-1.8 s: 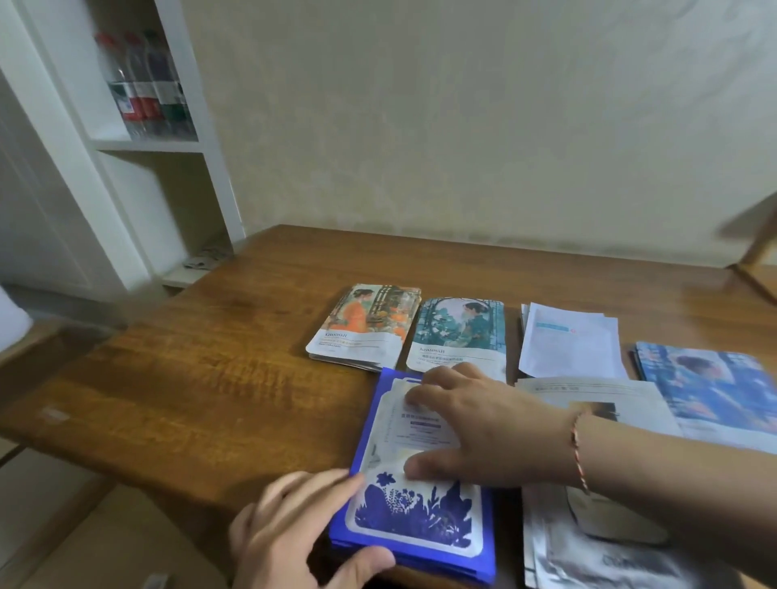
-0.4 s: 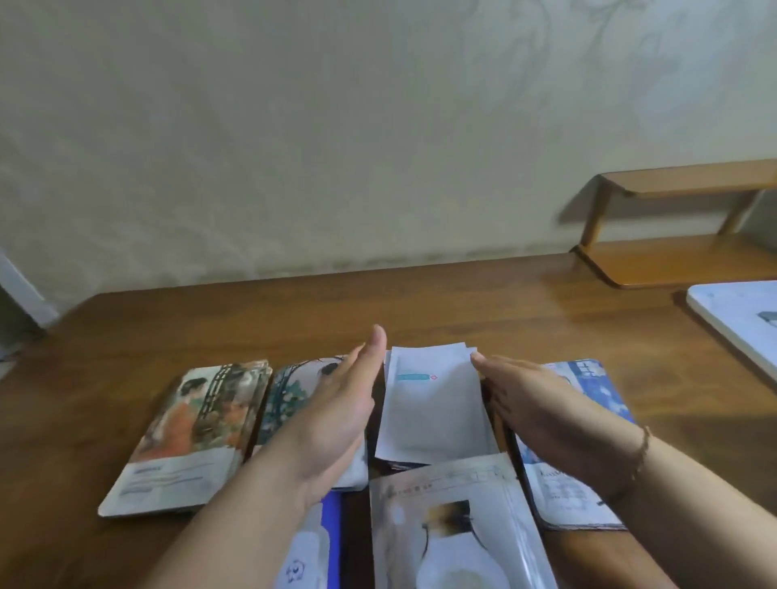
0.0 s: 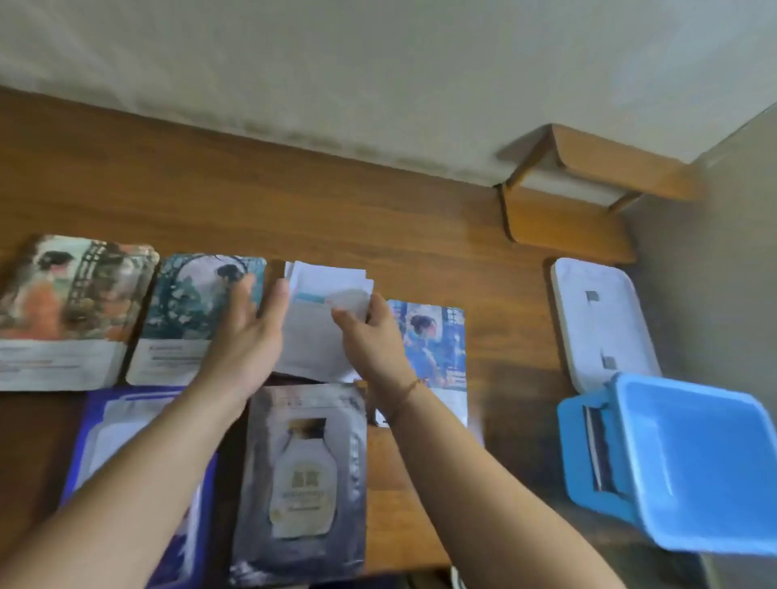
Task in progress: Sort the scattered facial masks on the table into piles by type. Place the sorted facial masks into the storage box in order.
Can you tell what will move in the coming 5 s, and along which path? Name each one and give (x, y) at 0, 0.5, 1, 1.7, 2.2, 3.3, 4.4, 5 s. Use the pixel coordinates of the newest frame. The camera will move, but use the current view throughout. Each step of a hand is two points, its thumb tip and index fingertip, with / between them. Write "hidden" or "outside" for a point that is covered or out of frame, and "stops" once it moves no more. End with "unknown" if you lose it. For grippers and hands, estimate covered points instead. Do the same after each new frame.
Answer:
blue plastic storage box: (686, 464) (686, 464) (686, 464) (718, 483) (599, 265) (386, 204) stops
blue illustrated mask packets: (427, 362) (427, 362) (427, 362) (427, 362) (427, 362) (427, 362) (478, 353) (359, 160)
left hand: (289, 272)/(258, 265) (302, 287)/(303, 294) (313, 273)/(296, 285) (707, 471)/(632, 430) (520, 199)/(489, 187) (428, 316)/(437, 288) (488, 300)/(458, 284) (327, 143)/(328, 129)
right hand: (336, 310)/(342, 302) (340, 319)/(341, 303) (376, 302)/(379, 282) outside (685, 288)/(688, 266) (489, 297)/(495, 292) (501, 328)/(498, 319) (411, 164)/(416, 154)

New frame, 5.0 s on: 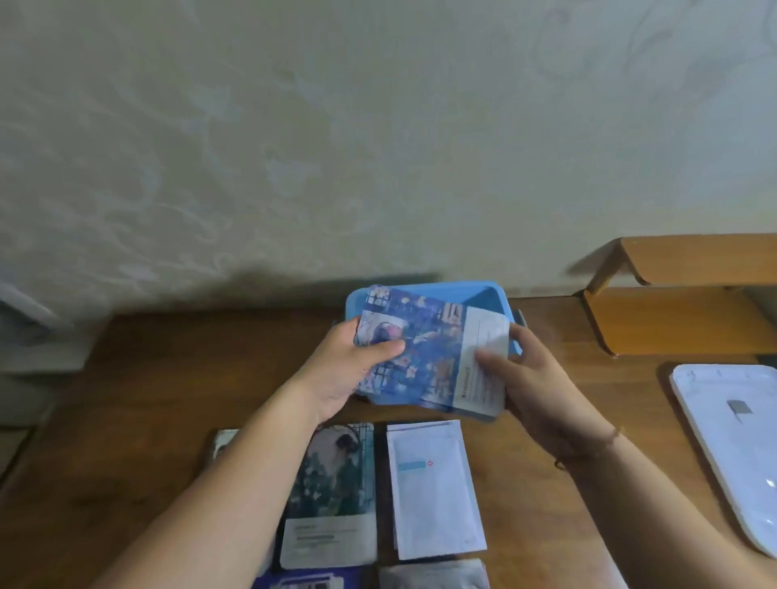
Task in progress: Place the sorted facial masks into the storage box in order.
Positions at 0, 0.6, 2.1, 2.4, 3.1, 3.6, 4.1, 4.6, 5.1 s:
blue illustrated mask packets: (432, 352) (418, 348) (423, 380) (423, 380) (423, 380) (423, 380) (423, 380) (423, 380) hidden
orange illustrated mask packets: (223, 442) (223, 442) (223, 442) (223, 442) (185, 517) (195, 561) (345, 486) (458, 336) (432, 371)
left hand: (404, 346)/(403, 332) (365, 357)/(375, 333) (315, 549)/(320, 528) (203, 509)/(183, 505) (185, 503)/(188, 493) (179, 483)/(172, 460) (269, 449)/(263, 431) (385, 348)/(385, 328) (368, 363)/(364, 341)
right hand: (478, 350)/(481, 329) (449, 329)/(445, 323) (483, 585)/(476, 556) (275, 528)/(288, 503) (220, 507)/(244, 495) (235, 514)/(237, 511) (389, 479)/(390, 453) (484, 316)/(484, 306) (447, 361)/(459, 362)

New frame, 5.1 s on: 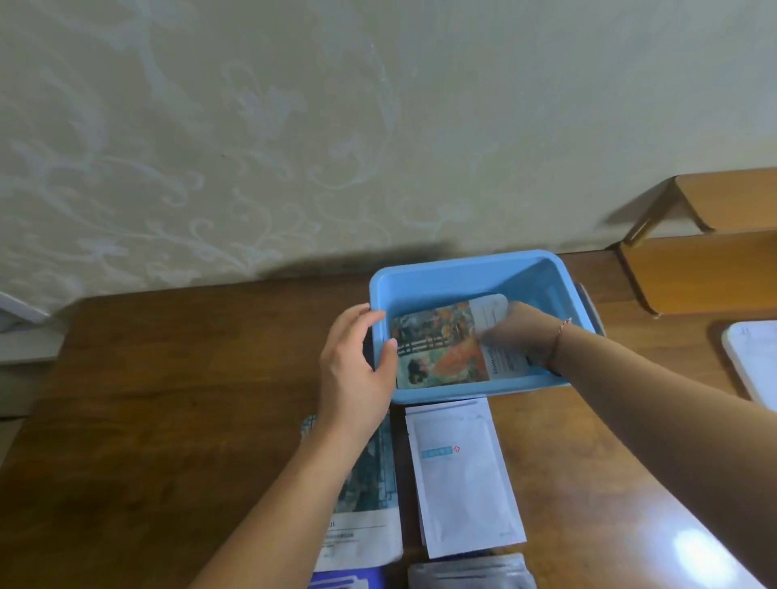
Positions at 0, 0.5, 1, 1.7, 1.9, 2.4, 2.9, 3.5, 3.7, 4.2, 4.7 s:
green illustrated mask packets: (363, 498) (363, 498) (353, 481) (352, 468) (350, 480) (368, 404) (471, 332) (460, 347) (454, 350) (453, 342) (453, 342)
silver mask packets with bottle picture: (471, 573) (471, 573) (471, 573) (471, 573) (471, 573) (471, 573) (471, 573) (471, 573) (471, 573) (471, 573) outside
left hand: (385, 341)/(378, 315) (387, 339)/(382, 309) (287, 480)/(289, 463) (281, 481)/(287, 465) (272, 460)/(280, 446) (324, 379)/(305, 368) (394, 337)/(392, 317) (420, 352)/(433, 324) (409, 354)/(432, 320) (433, 350)/(446, 306) outside
right hand: (475, 332)/(486, 332) (496, 342)/(495, 351) (338, 512)/(355, 480) (359, 477)/(356, 454) (358, 477)/(349, 454) (422, 411)/(428, 381) (494, 306)/(498, 294) (492, 357)/(460, 309) (491, 367)/(450, 313) (493, 348)/(465, 287) outside

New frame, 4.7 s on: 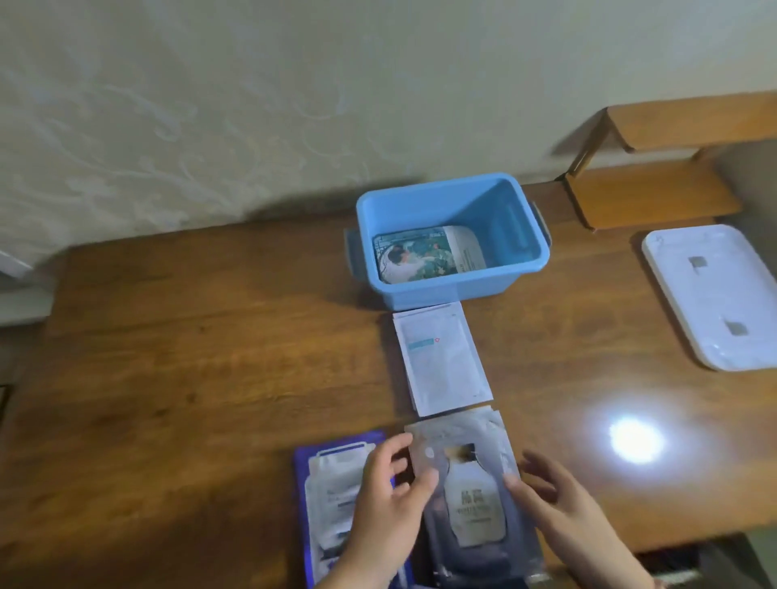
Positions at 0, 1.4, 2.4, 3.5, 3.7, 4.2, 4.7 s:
purple-bordered mask packets: (340, 510) (340, 510) (340, 510) (375, 473) (414, 441) (459, 374) (462, 238)
silver mask packets with bottle picture: (474, 495) (518, 456) (584, 395) (580, 386) stops
left hand: (442, 470)/(418, 438) (533, 419)/(484, 382) (560, 378)/(531, 351) (368, 468)/(310, 450) (372, 408)/(332, 389) (412, 350)/(393, 327) (414, 256)/(384, 222)
right hand: (498, 481)/(517, 453) (556, 456)/(519, 413) (587, 361)/(594, 367) (388, 463)/(391, 443) (420, 416)/(415, 401) (533, 364)/(491, 350) (500, 225)/(500, 199)

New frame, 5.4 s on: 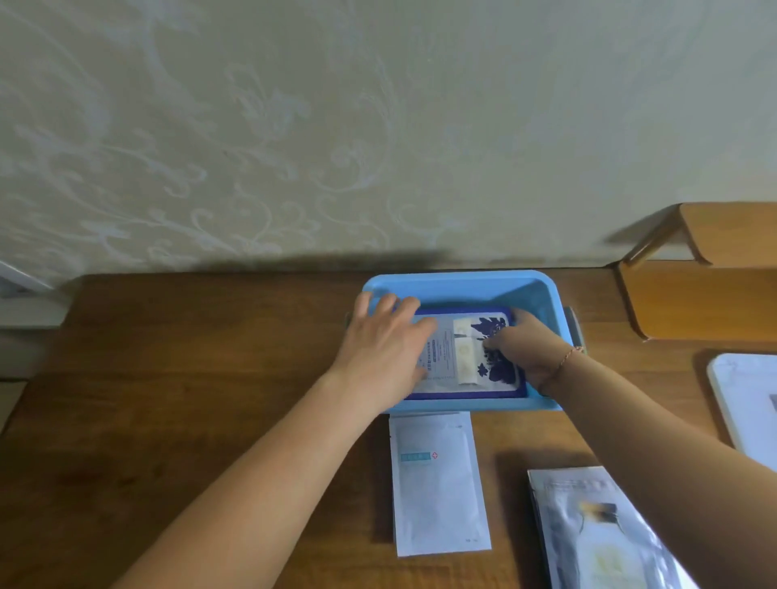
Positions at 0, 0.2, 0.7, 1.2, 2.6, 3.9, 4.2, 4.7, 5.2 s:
silver mask packets with bottle picture: (603, 534) (603, 534) (603, 534) (603, 534) (602, 588) (455, 344) (446, 350) (447, 354) (451, 360)
left hand: (430, 362)/(430, 317) (419, 376)/(423, 318) (395, 378)/(425, 314) (542, 475)/(534, 441) (622, 564)/(586, 518) (413, 338)/(382, 304) (450, 347)/(444, 288) (458, 341)/(444, 293) (460, 338)/(441, 305)
right hand: (486, 344)/(486, 325) (472, 359)/(489, 338) (459, 387)/(477, 314) (702, 477)/(709, 452) (642, 557)/(602, 521) (480, 322)/(473, 318) (460, 324)/(463, 317) (471, 330)/(471, 330) (473, 327)/(486, 321)

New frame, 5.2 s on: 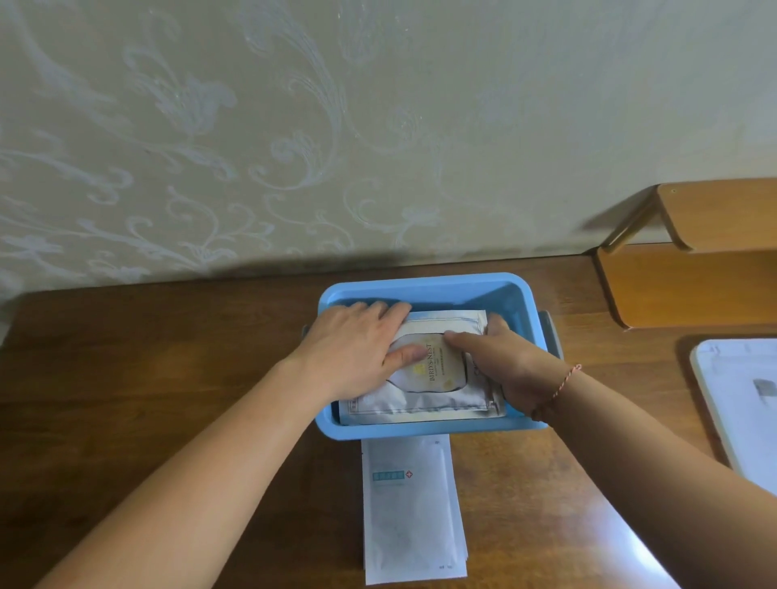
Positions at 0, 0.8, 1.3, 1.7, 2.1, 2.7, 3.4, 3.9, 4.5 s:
white mask packets with teal label: (413, 508) (413, 508) (413, 508) (413, 508) (413, 508) (413, 508) (426, 541) (559, 578) (418, 370)
left hand: (426, 346)/(407, 308) (386, 356)/(382, 320) (380, 358)/(374, 306) (386, 363)/(371, 305) (379, 361)/(368, 309) (381, 365)/(361, 308) (411, 560)/(401, 543) (335, 414)/(344, 368) (373, 344)/(374, 305)
right hand: (442, 330)/(457, 321) (470, 344)/(460, 342) (456, 344)/(443, 349) (456, 325)/(438, 341) (458, 300)/(431, 334) (566, 446)/(558, 417) (430, 556)/(444, 521) outside/(553, 530) (420, 348)/(416, 307)

